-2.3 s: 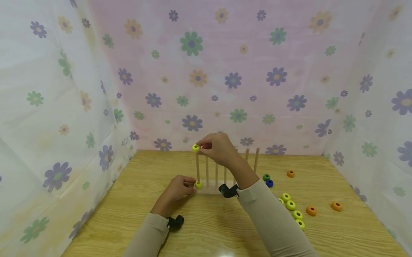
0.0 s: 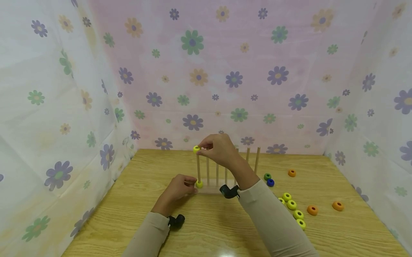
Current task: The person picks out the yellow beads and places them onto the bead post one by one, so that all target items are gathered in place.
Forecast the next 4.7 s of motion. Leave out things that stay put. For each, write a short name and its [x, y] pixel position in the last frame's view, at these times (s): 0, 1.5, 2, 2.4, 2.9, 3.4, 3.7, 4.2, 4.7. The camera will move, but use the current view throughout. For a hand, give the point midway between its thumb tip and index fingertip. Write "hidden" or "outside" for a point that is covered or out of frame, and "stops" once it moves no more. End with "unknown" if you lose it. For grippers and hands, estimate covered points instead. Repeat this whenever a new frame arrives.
yellow bead: [196, 149] [200, 180] stops
right hand: [201, 152] [205, 151] [213, 151] [221, 155] [229, 160] [239, 165] [245, 166] [259, 168] [271, 171]

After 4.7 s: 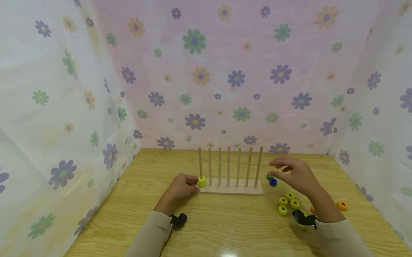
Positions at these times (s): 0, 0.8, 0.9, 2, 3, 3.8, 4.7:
yellow bead: [290, 196] [290, 196] [290, 196] [289, 195] [289, 193] [287, 191] [286, 177]
right hand: [274, 170] [292, 187] [293, 189] [294, 193] [293, 193] [292, 191] [291, 179]

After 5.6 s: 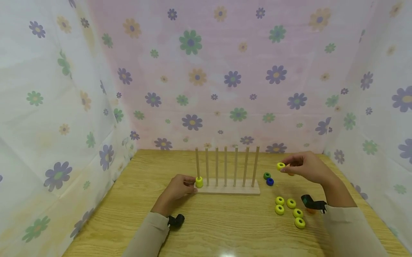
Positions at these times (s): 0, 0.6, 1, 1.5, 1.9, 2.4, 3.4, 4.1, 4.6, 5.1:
yellow bead: [281, 166] [275, 161] [273, 157] [270, 154] [266, 152] [262, 151] [251, 146] [239, 146] [232, 147] [227, 147]
right hand: [285, 168] [280, 163] [279, 160] [275, 157] [272, 154] [268, 152] [256, 148] [245, 148] [237, 150] [232, 149]

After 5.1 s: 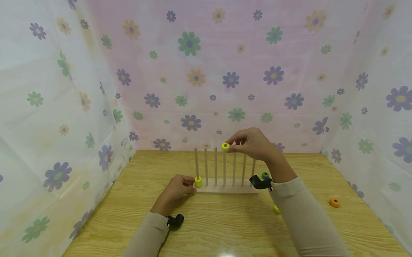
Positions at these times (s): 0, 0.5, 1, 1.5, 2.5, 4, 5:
yellow bead: [225, 146] [217, 146] [209, 146] [204, 147] [197, 146] stops
right hand: [230, 149] [222, 148] [214, 148] [208, 149] [201, 148] stops

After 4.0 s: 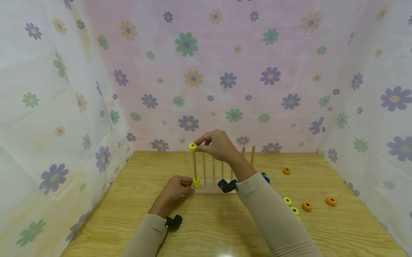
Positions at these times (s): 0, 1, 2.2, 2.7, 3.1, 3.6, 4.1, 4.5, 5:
yellow bead: [192, 147] [192, 148] [192, 148] [196, 177] stops
right hand: [197, 148] [197, 149] [198, 149] [199, 149] [199, 148] [206, 148] [215, 152] [220, 156] [236, 163]

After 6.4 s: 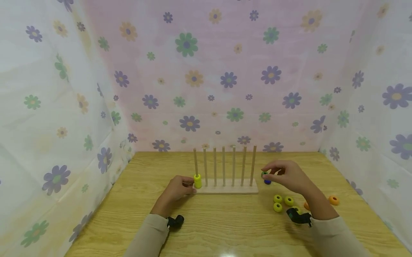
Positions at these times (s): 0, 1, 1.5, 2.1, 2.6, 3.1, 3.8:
yellow bead: [289, 201] [289, 201] [289, 201] [288, 200] [288, 199] [288, 197] [284, 185]
right hand: [268, 175] [293, 193] [293, 197] [293, 197] [293, 198] [292, 196] [288, 185]

